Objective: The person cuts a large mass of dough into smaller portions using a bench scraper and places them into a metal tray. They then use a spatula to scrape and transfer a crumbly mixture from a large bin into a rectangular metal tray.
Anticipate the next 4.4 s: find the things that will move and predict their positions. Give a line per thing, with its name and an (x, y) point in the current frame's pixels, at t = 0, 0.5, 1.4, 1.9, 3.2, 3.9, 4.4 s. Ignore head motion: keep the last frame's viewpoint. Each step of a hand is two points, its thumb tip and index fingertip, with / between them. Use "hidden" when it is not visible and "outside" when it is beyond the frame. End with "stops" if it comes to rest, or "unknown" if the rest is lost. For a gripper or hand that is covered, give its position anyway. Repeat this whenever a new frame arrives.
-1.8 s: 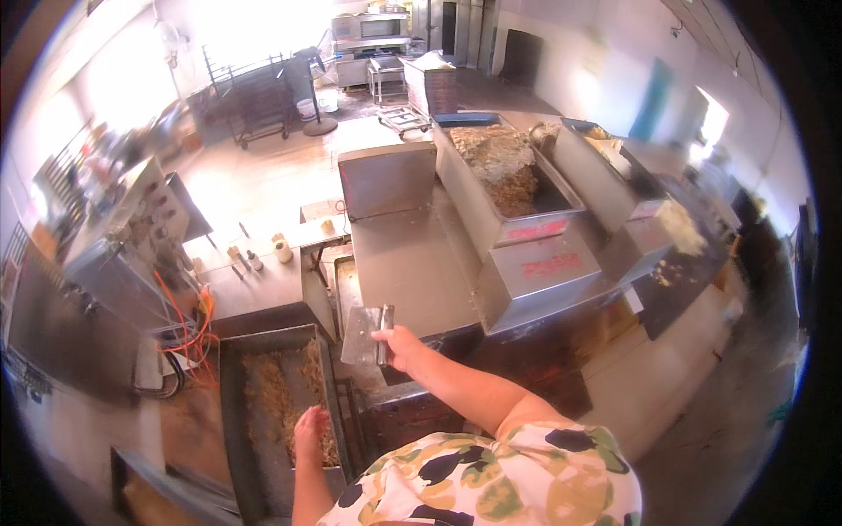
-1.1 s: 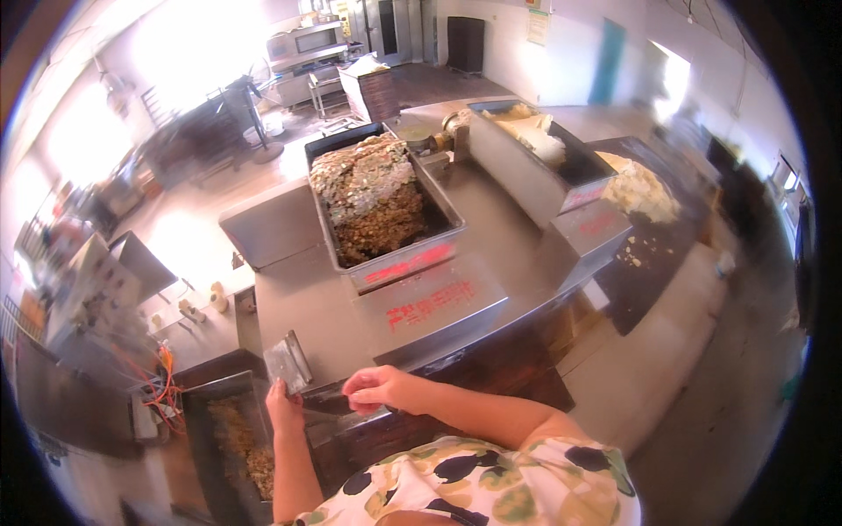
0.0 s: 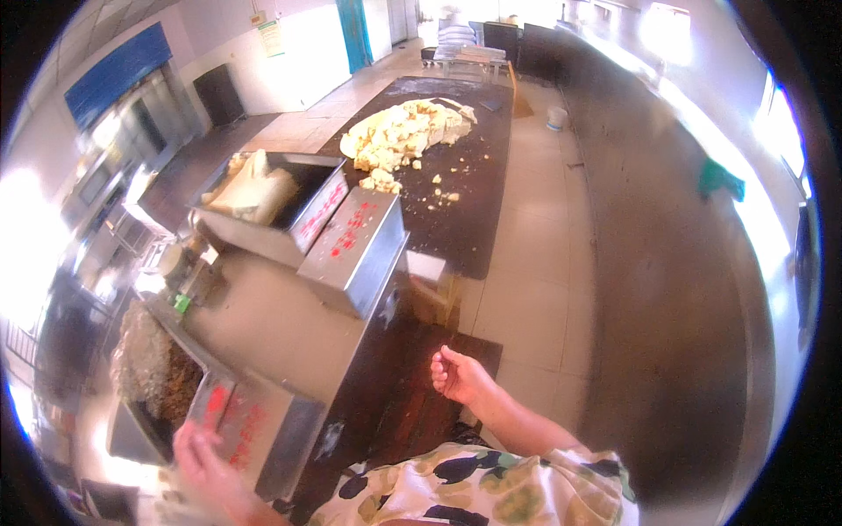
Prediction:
cleaver with dark blade: (447, 104) (447, 104) (447, 104) (447, 104) (434, 78) (418, 74) (412, 84)
left hand: (198, 434)/(192, 420) (490, 231)/(496, 224) (436, 173)/(421, 175) (437, 181)/(429, 187) (446, 103)/(441, 105) (436, 55)/(436, 57) (424, 67)/(426, 71)
right hand: (444, 347)/(441, 359) (495, 240)/(488, 238) (478, 121)/(465, 131) (493, 125)/(491, 128) (437, 70)/(435, 68) (428, 85)/(419, 82) (425, 94)/(417, 90)

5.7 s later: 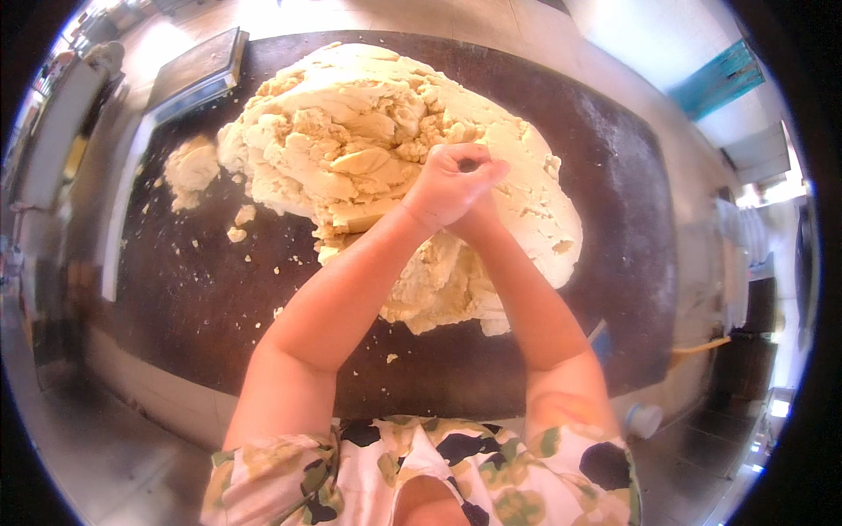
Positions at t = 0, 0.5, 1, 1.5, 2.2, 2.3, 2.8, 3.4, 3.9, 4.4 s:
cleaver with dark blade: (466, 168) (432, 272) (527, 300) (481, 225) (492, 307) (489, 276) (478, 326) (564, 272) (540, 247) (540, 247)
block-shaped dough chunk: hidden (370, 291) (406, 295) (390, 268) (391, 293) (385, 287) (357, 313) (365, 332) (341, 364) (262, 367)
left hand: (504, 168)/(497, 175) (477, 350)/(455, 359) (452, 279)/(434, 244) (450, 249)/(437, 215) (433, 292)/(423, 252) (436, 282)/(422, 246) (369, 355)/(354, 308) (349, 324)/(343, 315) (343, 344)/(333, 335) (265, 367)/(247, 344)
right hand: (435, 180)/(456, 154) (414, 285)/(430, 288) (536, 278)/(532, 278) (470, 203)/(467, 214) (487, 300)/(488, 300) (478, 263)/(476, 266) (467, 327)/(469, 323) (555, 282)/(560, 267) (437, 360)/(437, 325) (330, 363)/(338, 332)

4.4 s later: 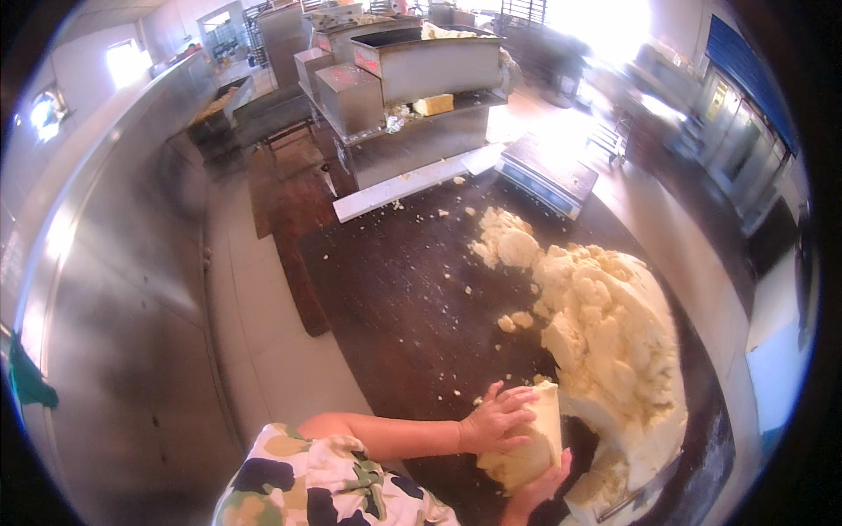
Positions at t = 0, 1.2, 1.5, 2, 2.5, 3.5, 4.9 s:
block-shaped dough chunk: (524, 438) (490, 370) (492, 375) (479, 298) (341, 22) hidden hidden
left hand: (526, 439)/(533, 419) (468, 343)/(481, 333) (464, 334)/(482, 345) (425, 287)/(462, 241) (330, 43)/(319, 34) (362, 268)/(372, 258) (394, 378)/(403, 374)
right hand: (555, 466)/(563, 453) (543, 413)/(539, 391) (532, 394)/(516, 375) (504, 339)/(492, 327) (407, 7)/(420, 20) (468, 420)/(479, 422) (673, 499)/(677, 498)

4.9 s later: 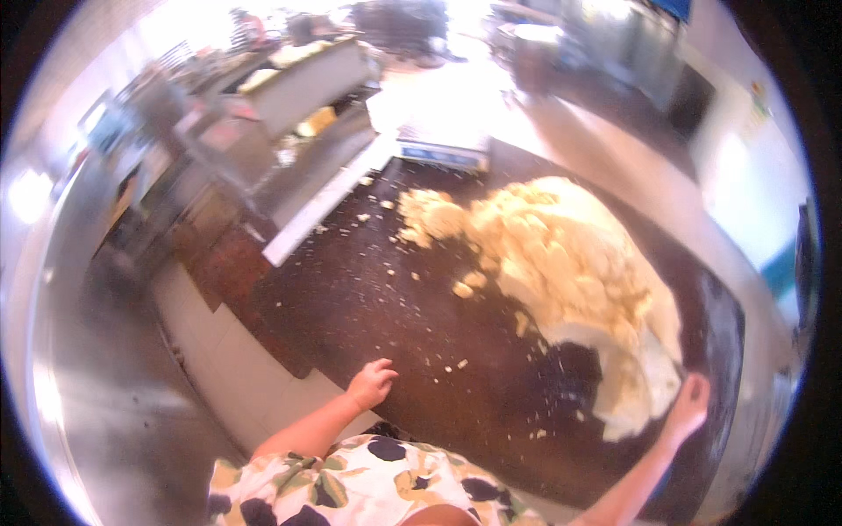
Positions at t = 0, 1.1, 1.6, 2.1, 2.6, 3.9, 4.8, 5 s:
cleaver with dark blade: (668, 362) (684, 346) (681, 319) (645, 326) (678, 391) (661, 424) hidden hidden
rough dough chunk: hidden hidden hidden (662, 392) (662, 392) (632, 409) (637, 426) (626, 420)
left hand: (388, 382)/(394, 375) (617, 399)/(625, 385) (725, 337)/(718, 344) (679, 331)/(674, 340) (700, 393)/(704, 380) (644, 417)/(640, 403) (634, 397)/(629, 380) (603, 389)/(600, 384)
right hand: (690, 377)/(693, 374) (696, 357)/(696, 356) (675, 342)/(673, 341) (644, 346)/(645, 346) (683, 378)/(682, 381) (661, 434)/(668, 430) (652, 448)/(658, 433) (650, 422)/(647, 406)

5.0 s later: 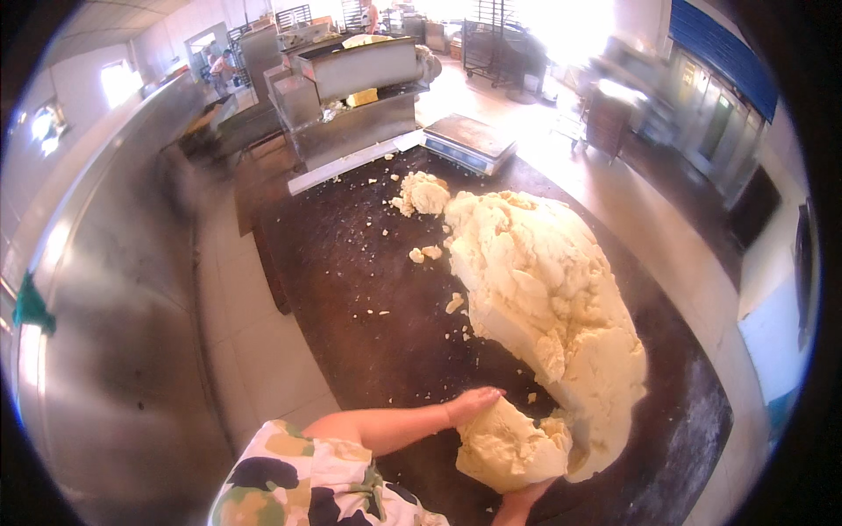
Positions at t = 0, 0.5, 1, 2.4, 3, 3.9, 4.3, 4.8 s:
cleaver with dark blade: hidden hidden hidden (531, 503) (575, 514) (525, 220) (495, 119) (505, 147)
rough dough chunk: (512, 447) (515, 452) (533, 445) (359, 203) stops
left hand: (502, 396)/(508, 395) (489, 407)/(502, 408) (528, 449)/(553, 397) (381, 310)/(396, 294) (490, 359)/(505, 347) (448, 215)/(458, 204) (494, 110)/(506, 103) (519, 141)/(514, 148)
right hand: (548, 474)/(555, 454) (569, 467)/(558, 443) (540, 428)/(536, 407) (499, 468)/(512, 473) outside (533, 218)/(540, 219) (495, 148)/(502, 148) (491, 177)/(499, 170)

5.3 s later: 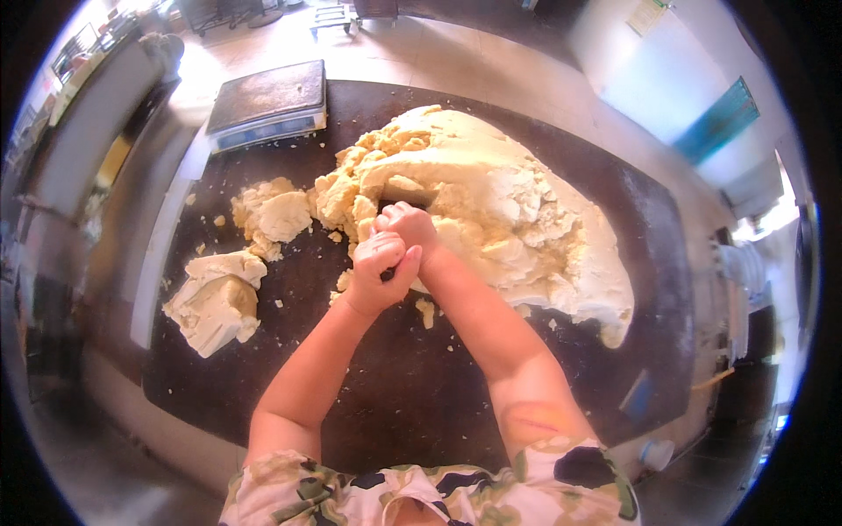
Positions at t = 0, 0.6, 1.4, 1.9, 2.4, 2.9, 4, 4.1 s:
cleaver with dark blade: (393, 226) (451, 128) (492, 111) (460, 151) (511, 263) (536, 193) (587, 246) (583, 246)
left hand: (417, 245)/(399, 264) (479, 104)/(456, 133) (539, 89)/(522, 122) (490, 147)/(478, 165) (554, 243)/(526, 268) (562, 185)/(552, 200) (629, 232)/(622, 238) (623, 228)/(618, 234)
right hand: (382, 237)/(385, 233) (397, 180)/(408, 177) (449, 164)/(459, 164) (439, 184)/(445, 183) (466, 240)/(473, 242) (497, 205)/(504, 201) (565, 225)/(563, 223) (561, 224)/(559, 222)

